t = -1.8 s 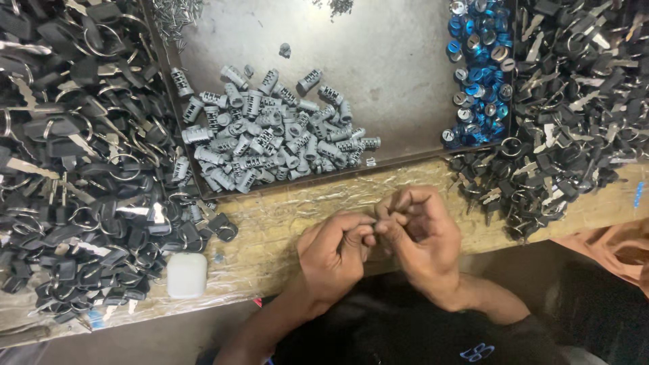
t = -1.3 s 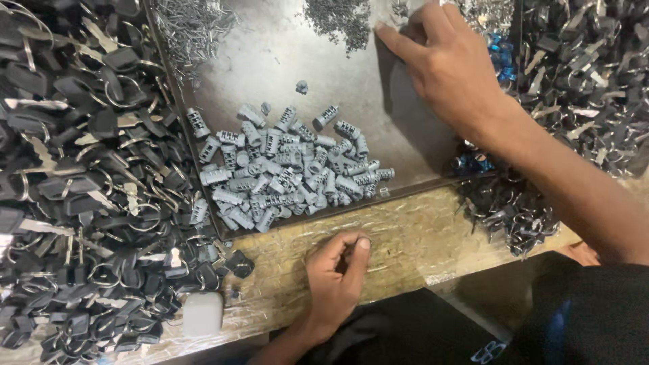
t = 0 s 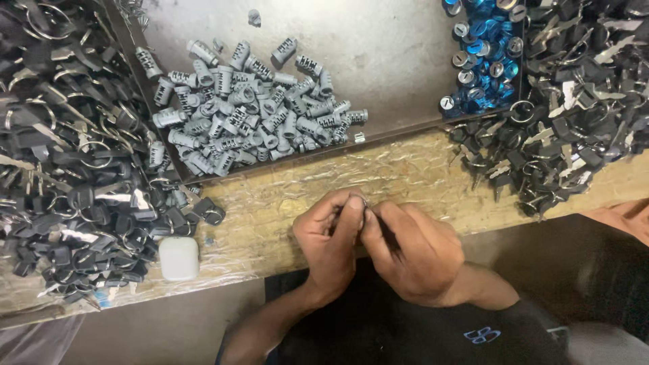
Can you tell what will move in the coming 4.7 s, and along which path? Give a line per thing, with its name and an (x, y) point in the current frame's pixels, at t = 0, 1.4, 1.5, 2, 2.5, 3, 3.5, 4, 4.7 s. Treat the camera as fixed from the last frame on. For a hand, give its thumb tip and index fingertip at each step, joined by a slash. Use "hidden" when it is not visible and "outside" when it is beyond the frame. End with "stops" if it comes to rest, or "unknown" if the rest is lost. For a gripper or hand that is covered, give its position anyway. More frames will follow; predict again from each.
gray slotted lock cylinder: (356, 117) (356, 117) (356, 117) (382, 104) (385, 204) (375, 213) (361, 216) (360, 211) (354, 205)
left hand: (355, 202)/(365, 199) (355, 203)/(362, 199) (358, 205)/(365, 204) (352, 209)/(357, 217) (365, 204)/(377, 212) (360, 210)/(357, 215) (360, 222)/(354, 213) (354, 215)/(361, 210) (349, 209)/(352, 203)
right hand: (370, 217)/(379, 214) (384, 215)/(368, 196) (385, 220)/(375, 201) (400, 113)/(394, 84) (398, 211)/(400, 195) (384, 216)/(383, 199) (359, 229)/(368, 214) (440, 116)/(438, 96) (417, 108)/(412, 86)

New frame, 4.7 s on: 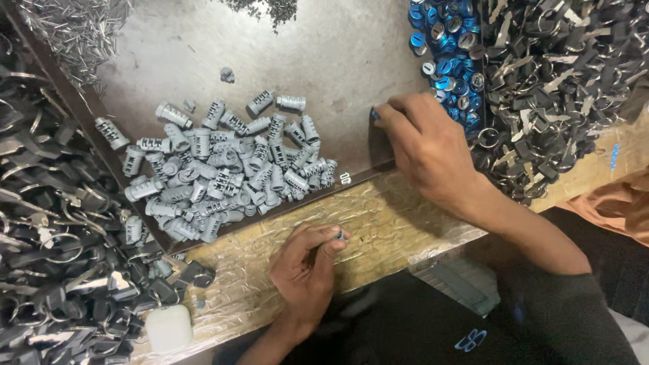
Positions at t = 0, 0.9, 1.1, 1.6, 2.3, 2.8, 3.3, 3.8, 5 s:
blue metal lock cap: (375, 115) (378, 276) (355, 265) (334, 252) (335, 257) (327, 279) (339, 252) (350, 225) (350, 225)
black-headed keys on a ring: hidden hidden hidden (439, 223) (376, 251) (350, 273) (369, 216) (364, 220) (364, 220)
left hand: (332, 237)/(336, 231) (374, 266)/(373, 258) (333, 255)/(333, 247) (318, 247)/(312, 237) (338, 248)/(338, 239) (318, 273)/(320, 257) (346, 236)/(354, 212) (326, 229)/(325, 223) (318, 228)/(322, 227)
right hand: (387, 133)/(381, 115) (358, 287)/(359, 272) (424, 251)/(433, 238) (425, 227)/(447, 217) (379, 245)/(381, 233) (346, 264)/(358, 261) (423, 128)/(413, 115) (390, 58)/(388, 39) (337, 138)/(337, 143)

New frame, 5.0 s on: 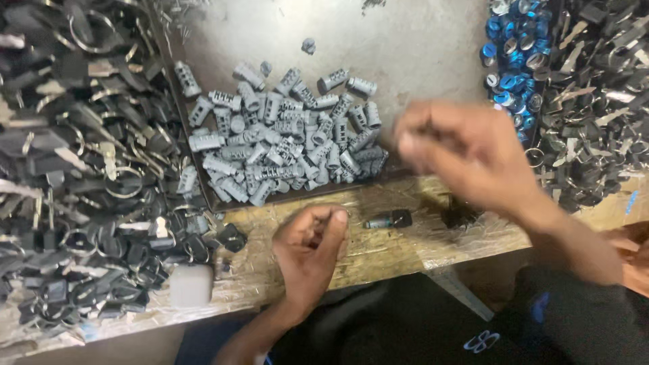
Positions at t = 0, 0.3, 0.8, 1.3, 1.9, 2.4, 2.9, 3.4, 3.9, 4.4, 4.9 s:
gray slotted lock cylinder: (333, 79) (333, 79) (333, 79) (333, 79) (333, 79) (333, 79) (333, 79) (333, 79) (333, 79) (353, 59) (396, 237)
left hand: (345, 219)/(348, 218) (364, 234)/(368, 233) (376, 233)/(380, 235) (358, 220)/(357, 223) (365, 230)/(361, 228) (358, 211)/(354, 210) (358, 212)/(365, 211) (360, 229)/(366, 225) (359, 230)/(363, 224) (360, 225)/(360, 227) (369, 231)/(374, 239)
right hand: (396, 133)/(391, 137) (398, 233)/(386, 234) (399, 228)/(388, 229) (441, 69)/(435, 47) (453, 42)/(434, 29) (441, 8)/outside (393, 209)/(402, 202) (380, 232)/(396, 234) (384, 239)/(374, 225) (376, 76)/(366, 50) (397, 238)/(402, 216)

